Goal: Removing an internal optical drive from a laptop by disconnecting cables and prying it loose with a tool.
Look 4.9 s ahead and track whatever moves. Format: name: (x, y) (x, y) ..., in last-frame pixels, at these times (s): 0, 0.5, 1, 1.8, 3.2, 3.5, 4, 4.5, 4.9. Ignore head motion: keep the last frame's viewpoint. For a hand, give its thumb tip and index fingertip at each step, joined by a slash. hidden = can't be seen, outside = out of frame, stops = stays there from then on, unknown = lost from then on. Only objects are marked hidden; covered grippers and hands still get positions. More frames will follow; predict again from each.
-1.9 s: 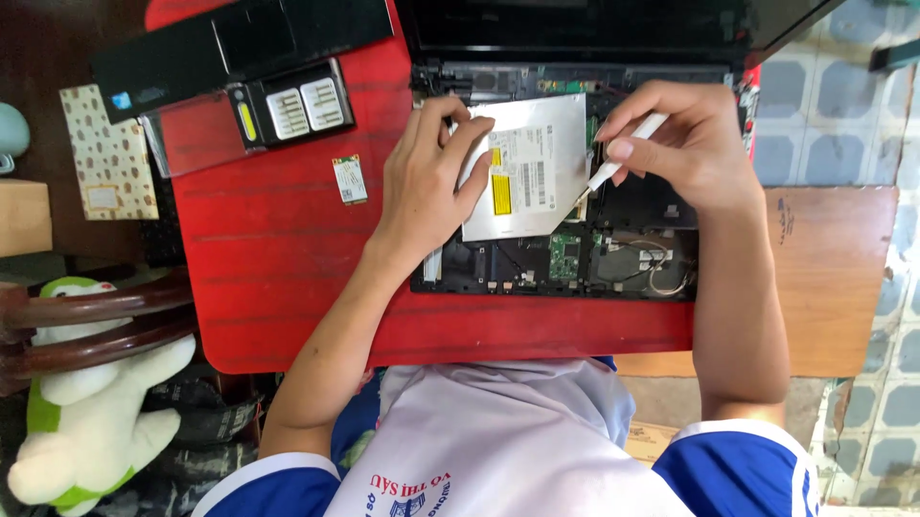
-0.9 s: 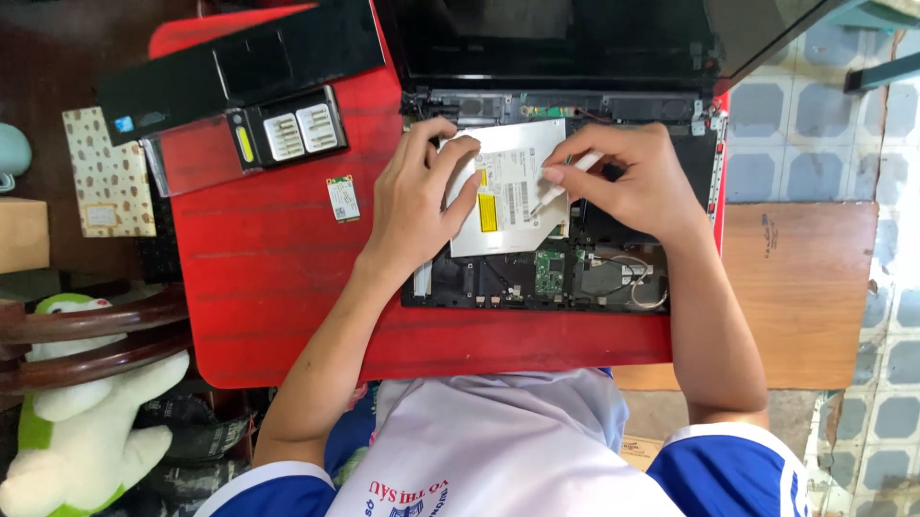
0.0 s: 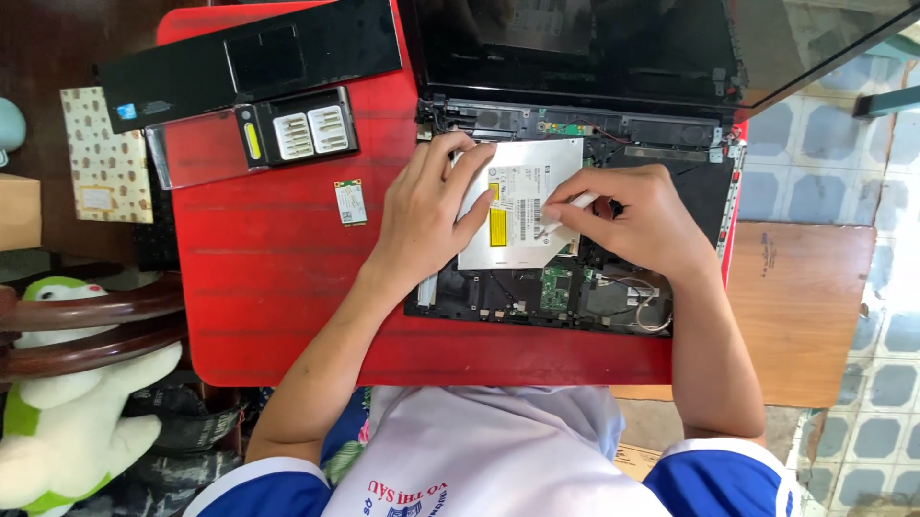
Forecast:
white precision screwdriver: (566, 214) (575, 232) (571, 224) (567, 211) (582, 197) stops
right hand: (554, 206)/(546, 203) (559, 226)/(551, 221) (554, 217)/(546, 211) (554, 203)/(550, 199) (563, 187)/(564, 162) stops

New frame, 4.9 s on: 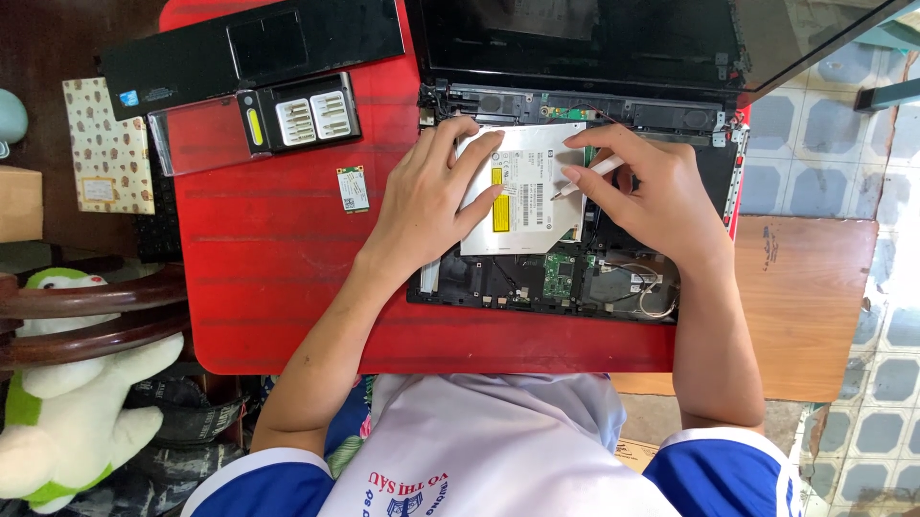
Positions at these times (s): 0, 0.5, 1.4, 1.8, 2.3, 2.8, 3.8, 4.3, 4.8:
white precision screwdriver: (589, 175) (597, 161) (622, 128) (620, 134) (617, 136) (621, 134) (621, 126) (615, 143) (612, 200)
left hand: (496, 184)/(500, 145) (495, 183)/(498, 147) (496, 183)/(493, 128) (493, 180)/(502, 135) (495, 181)/(492, 132) (497, 181)/(492, 135) stops
right hand: (571, 167)/(570, 145) (576, 154)/(576, 137) (609, 118)/(605, 111) (595, 124)/(597, 109) (597, 126)/(604, 116) (598, 125)/(604, 115) (607, 126)/(610, 100) (604, 141)/(599, 121) (609, 183)/(586, 182)

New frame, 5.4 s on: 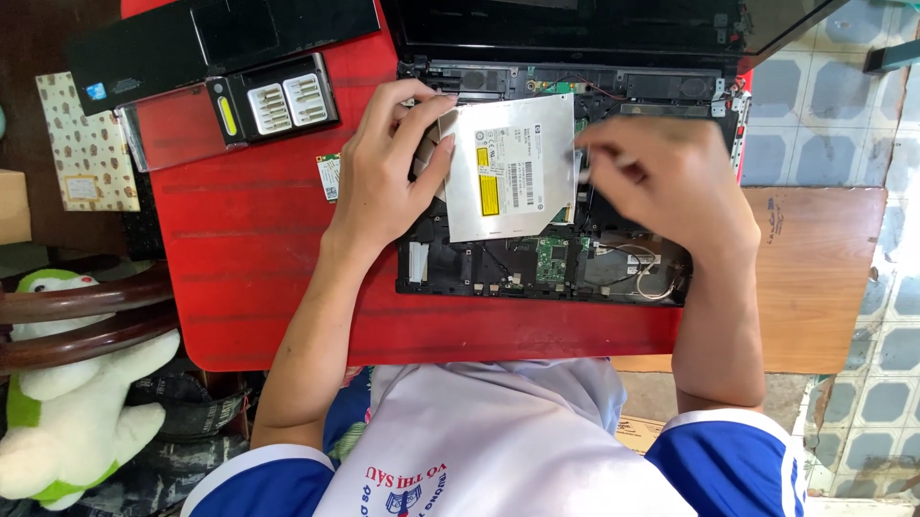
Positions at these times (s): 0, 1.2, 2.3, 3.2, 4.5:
white precision screwdriver: (602, 154) (615, 138) (612, 142) (603, 141) (614, 139)
right hand: (601, 145)/(578, 146) (603, 128)/(592, 120) (593, 131)/(591, 126) (570, 127)/(572, 98) (615, 99)/(601, 92)

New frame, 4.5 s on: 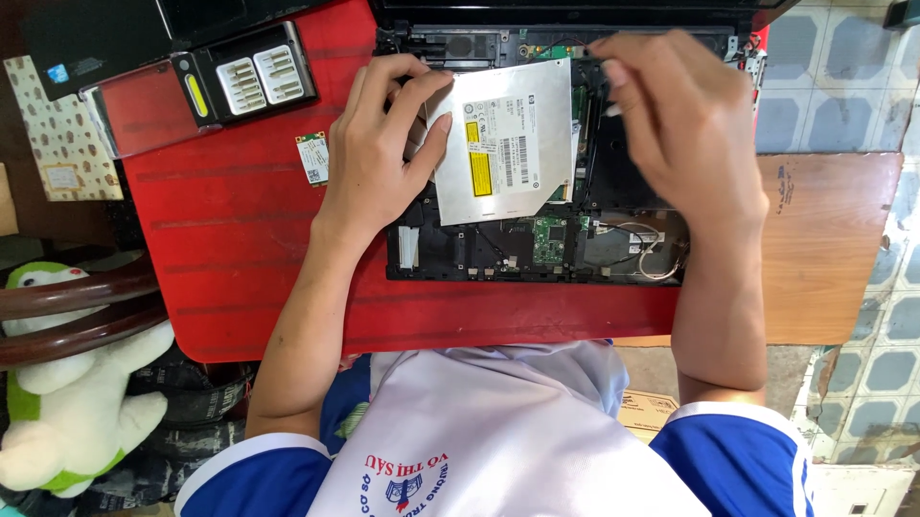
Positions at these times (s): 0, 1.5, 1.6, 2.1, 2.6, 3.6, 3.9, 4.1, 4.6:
white precision screwdriver: (615, 108) (616, 73) (610, 71) (604, 71) (597, 78) (609, 91) (604, 81) (607, 84) (622, 69)
right hand: (616, 61)/(601, 54) (596, 66)/(619, 59) (595, 68)/(608, 58) (585, 72)/(600, 57) (605, 87)/(589, 56) (607, 91)/(584, 56) (582, 76)/(597, 72) (599, 82)/(588, 57) (605, 61)/(602, 38)

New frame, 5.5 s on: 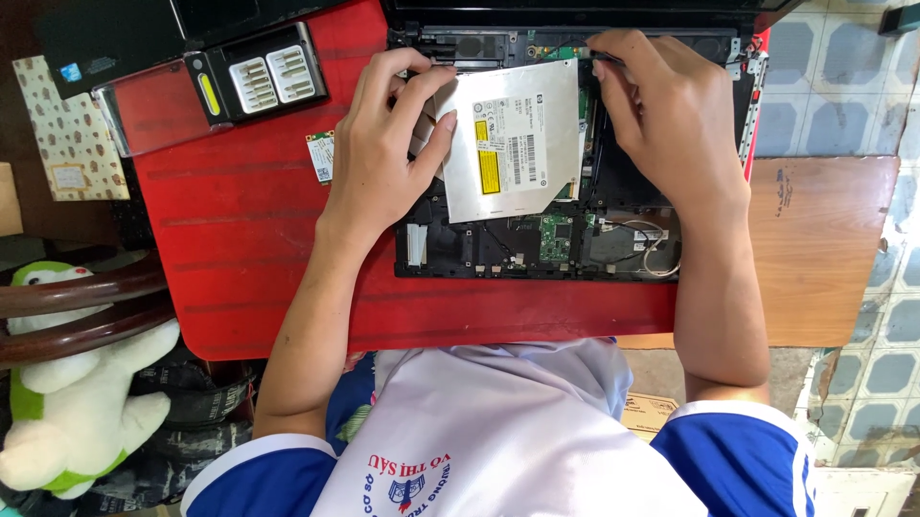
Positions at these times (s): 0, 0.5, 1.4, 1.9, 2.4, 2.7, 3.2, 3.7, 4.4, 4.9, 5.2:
right hand: (605, 61)/(599, 46) (612, 70)/(599, 31) (613, 48)/(612, 40) (617, 53)/(613, 20) (620, 59)/(614, 18) (615, 49)/(604, 34) (624, 60)/(612, 13) (626, 61)/(614, 15) (615, 53)/(609, 24) stops

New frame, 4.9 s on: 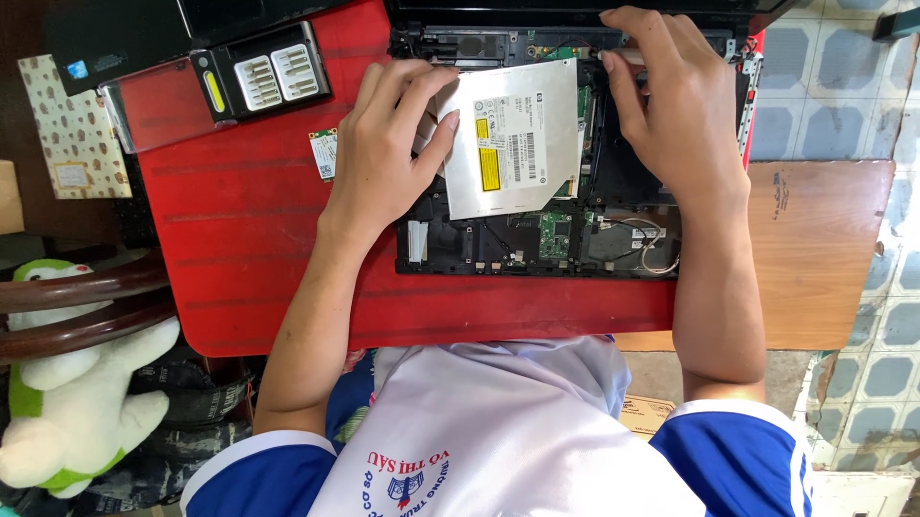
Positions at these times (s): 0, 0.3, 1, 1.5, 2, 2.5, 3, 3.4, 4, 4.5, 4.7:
white precision screwdriver: (628, 57) (628, 57) (626, 63) (615, 67) (612, 65) (614, 68) (613, 69) (617, 72) (618, 68) (612, 67) (610, 66)
right hand: (614, 53)/(611, 24) (615, 51)/(612, 22) (610, 56)/(607, 29) (598, 60)/(593, 35) (592, 58)/(589, 48) (590, 57)/(591, 55) (596, 70)/(593, 24) (596, 63)/(593, 31) (593, 60)/(588, 42) (594, 65)/(590, 20) (594, 67)/(591, 22)

